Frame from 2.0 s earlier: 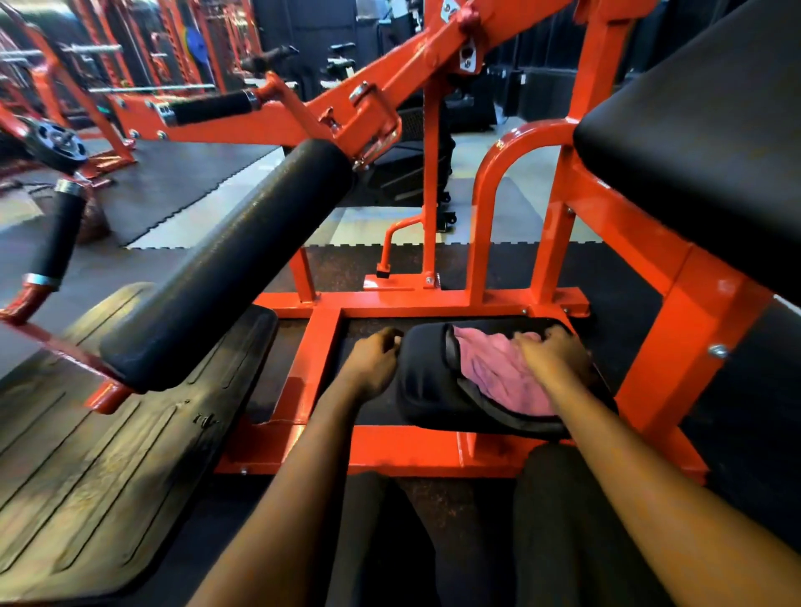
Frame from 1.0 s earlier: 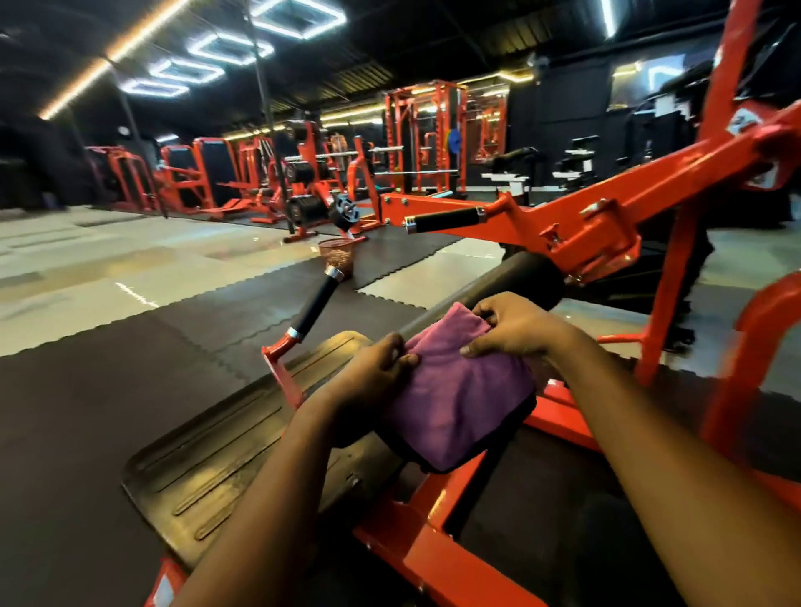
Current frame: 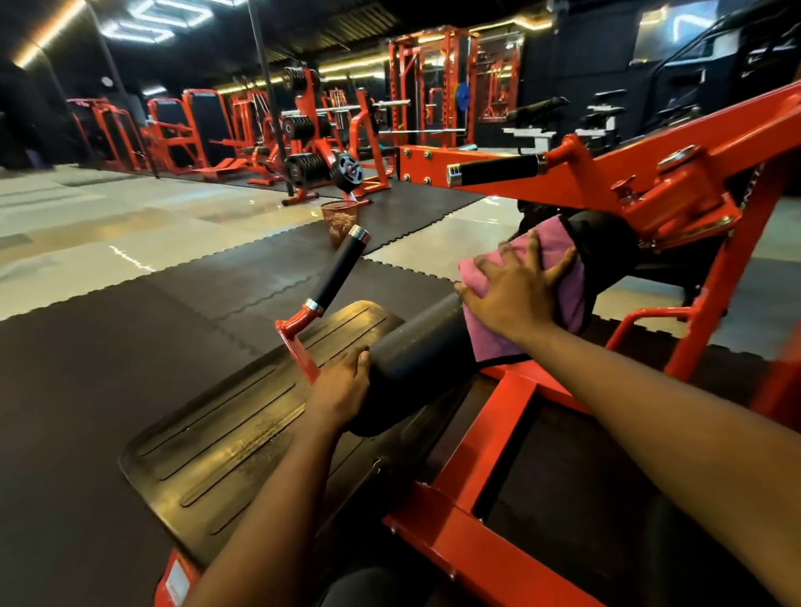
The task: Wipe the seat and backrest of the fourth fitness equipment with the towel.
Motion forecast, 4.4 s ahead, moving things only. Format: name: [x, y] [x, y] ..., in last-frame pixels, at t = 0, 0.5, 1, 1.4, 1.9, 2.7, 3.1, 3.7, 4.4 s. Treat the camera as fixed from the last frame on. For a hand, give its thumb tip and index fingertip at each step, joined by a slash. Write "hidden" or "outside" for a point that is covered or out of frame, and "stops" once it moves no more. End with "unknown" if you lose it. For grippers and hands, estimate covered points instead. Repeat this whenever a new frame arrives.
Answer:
pink towel with black edging: [519, 292] [534, 285] [542, 275] [562, 256] [569, 248] [420, 344] [429, 336] [357, 390] [381, 376]
black cylindrical roller pad: [482, 325] [482, 325] [482, 325] [482, 325] [482, 325] [482, 325] [482, 325] [494, 315] [494, 311]
left hand: [366, 353]/[370, 348] [366, 356]/[367, 344] [366, 352]/[369, 347] [362, 349]/[370, 349] [360, 348]/[371, 347] [337, 337]/[350, 347] [433, 288]/[410, 287] [371, 352]/[358, 330] [410, 332]/[384, 321]
right hand: [460, 285]/[479, 264] [487, 275]/[500, 255] [502, 259]/[513, 255] [516, 238]/[531, 243] [519, 231]/[536, 235] [360, 332]/[375, 326] [522, 246]/[519, 249] stops

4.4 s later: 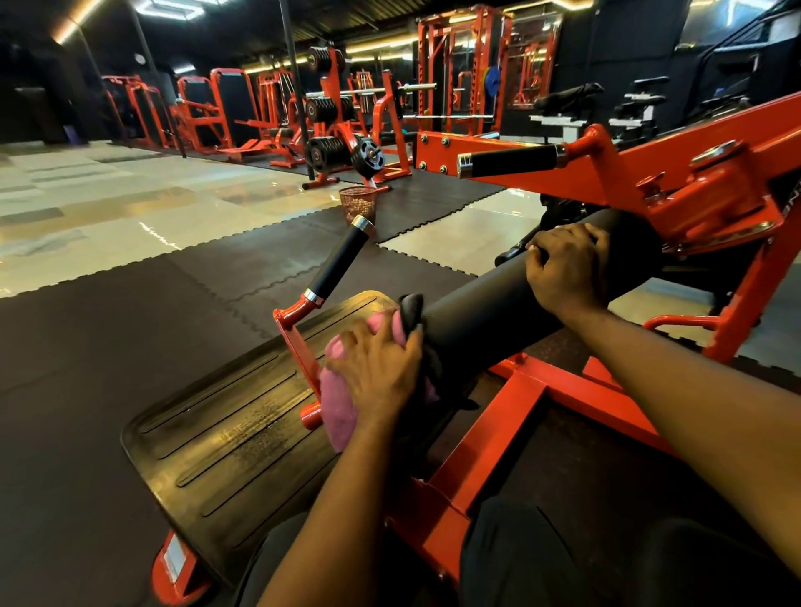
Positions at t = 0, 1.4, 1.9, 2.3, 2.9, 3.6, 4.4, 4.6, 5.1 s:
pink towel with black edging: [376, 373] [344, 384] [416, 339] [348, 378] [447, 327] [450, 317] [487, 316] [569, 268] [514, 303]
black cylindrical roller pad: [498, 313] [494, 316] [491, 320] stops
left hand: [407, 330]/[383, 317] [372, 338]/[354, 328] [458, 297]/[444, 285] [372, 328]/[358, 323] [402, 304]/[395, 293] [366, 347]/[375, 338] [369, 350]/[375, 341] [375, 362]/[375, 346] [383, 397]/[380, 371]
right hand: [539, 245]/[536, 248] [560, 276]/[555, 257] [561, 279]/[556, 257] [560, 279]/[556, 256] [544, 265]/[543, 255] [420, 299]/[438, 286] [465, 317]/[464, 289] [552, 254]/[555, 234] [480, 287]/[483, 279]

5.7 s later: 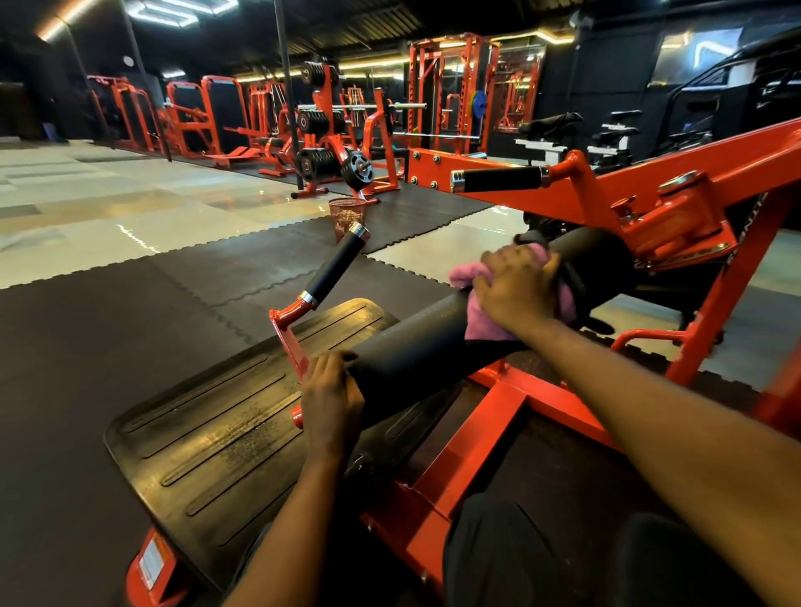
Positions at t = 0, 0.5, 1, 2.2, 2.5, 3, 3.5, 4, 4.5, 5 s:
pink towel with black edging: [516, 292] [412, 349] [353, 372] [331, 374] [385, 354] [438, 331] [535, 272] [475, 310] [576, 253] [473, 313]
left hand: [346, 376]/[355, 360] [371, 315]/[365, 322] [381, 338]/[361, 331] [353, 340]/[341, 325] [429, 309]/[414, 306] [379, 332]/[384, 326] [376, 332]/[380, 335] [376, 341]/[382, 338] [387, 359]/[386, 340] [390, 381]/[393, 358]
right hand: [481, 279]/[486, 276] [449, 278]/[446, 268] [503, 279]/[507, 268] [522, 306]/[526, 283] [521, 303]/[522, 280] [461, 288]/[448, 283] [511, 261]/[512, 257] [439, 309]/[439, 304] [545, 244]/[546, 236] [437, 316]/[437, 307]

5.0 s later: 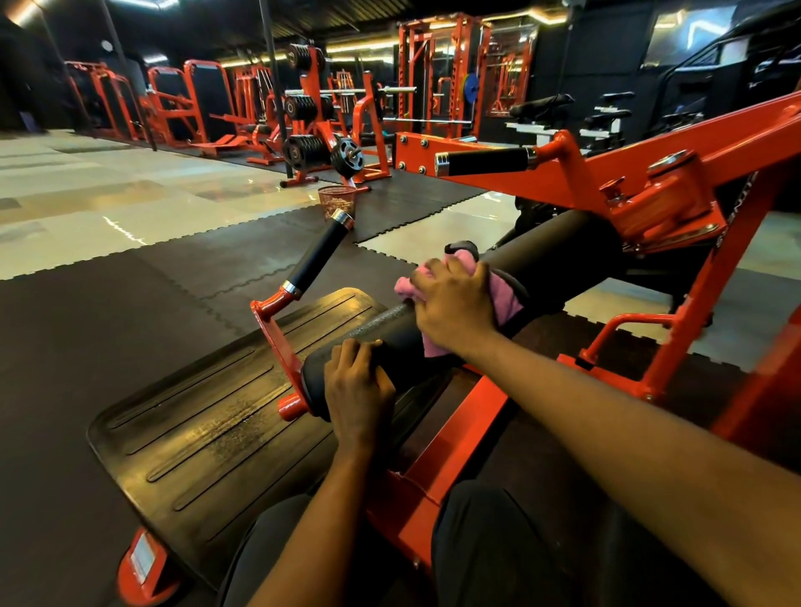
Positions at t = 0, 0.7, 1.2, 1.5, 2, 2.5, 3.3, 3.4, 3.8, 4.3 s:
pink towel with black edging: [459, 300] [443, 303] [418, 311] [384, 334] [349, 351] [312, 373] [319, 368] [341, 357] [452, 309] [436, 308]
left hand: [376, 371]/[378, 348] [324, 365]/[332, 340] [451, 270]/[414, 278] [394, 305]/[383, 302] [375, 306]/[365, 302] [334, 337]/[322, 326] [343, 331]/[330, 321] [368, 317]/[354, 311] [427, 280]/[425, 265] [368, 342]/[373, 325]
right hand: [422, 304]/[422, 295] [398, 300]/[405, 298] [506, 254]/[504, 253] [506, 254]/[506, 251] [512, 262]/[512, 246] [526, 282]/[529, 256] [529, 295]/[533, 269] [529, 294]/[533, 269] [549, 268]/[530, 258] [421, 298]/[428, 275]

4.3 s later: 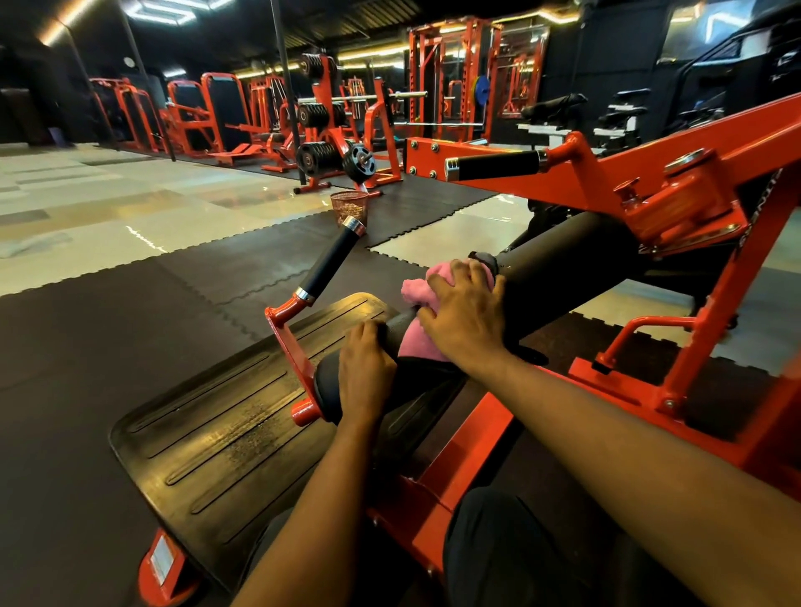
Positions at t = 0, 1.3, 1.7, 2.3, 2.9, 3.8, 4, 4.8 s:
pink towel with black edging: [448, 313] [531, 271] [424, 336] [364, 357] [382, 350] [384, 354] [349, 377] [449, 335]
left hand: [381, 347]/[385, 330] [367, 357]/[377, 337] [341, 304]/[352, 303] [375, 318]/[365, 316] [407, 317]/[394, 306] [409, 330]/[395, 305] [376, 341]/[357, 323] [376, 339]/[386, 319]
right hand: [432, 303]/[440, 280] [500, 254]/[497, 255] [403, 279]/[410, 271] [512, 269]/[511, 257] [527, 295]/[527, 266] [542, 295]/[533, 278] [542, 295]/[532, 278] [424, 324]/[428, 290]

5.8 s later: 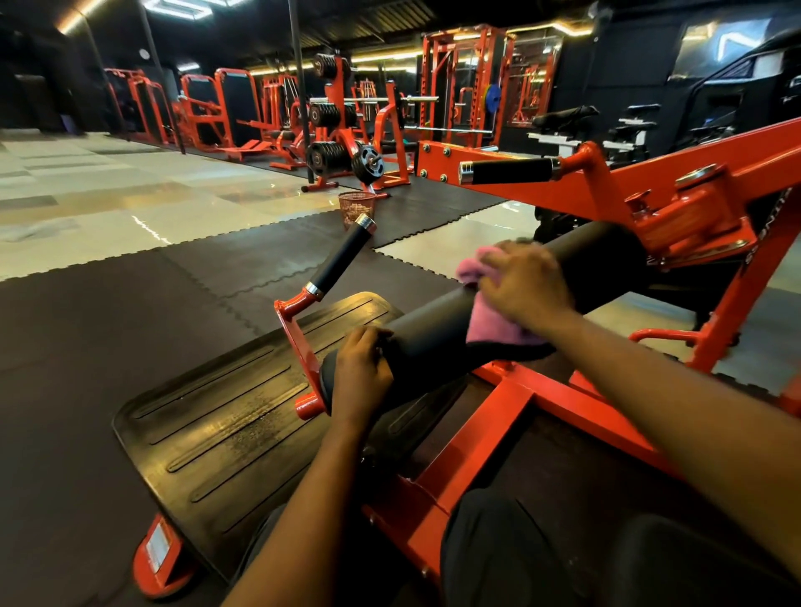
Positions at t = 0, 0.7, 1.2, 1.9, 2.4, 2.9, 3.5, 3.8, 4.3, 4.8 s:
pink towel with black edging: [507, 300] [404, 349] [395, 338] [384, 335] [399, 335] [425, 336] [551, 266] [435, 328] [406, 248] outside
black cylindrical roller pad: [483, 322] [482, 317] [484, 319] [485, 319] [484, 321] [486, 320] [481, 323] [491, 314] [495, 212] [495, 212]
left hand: [380, 352]/[389, 333] [337, 326]/[348, 313] [400, 320]/[386, 314] [412, 300]/[402, 292] [425, 313]/[411, 304] [380, 329]/[379, 301] [376, 356]/[382, 342] [361, 330]/[377, 320] [391, 216]/[398, 204] outside
right hand: [496, 269]/[495, 258] [366, 303]/[369, 297] [499, 281]/[494, 276] [529, 315]/[520, 300] [561, 304]/[535, 287] [408, 336]/[422, 291] [536, 236]/[533, 229] [406, 296]/[404, 284] [402, 249]/[444, 200] outside

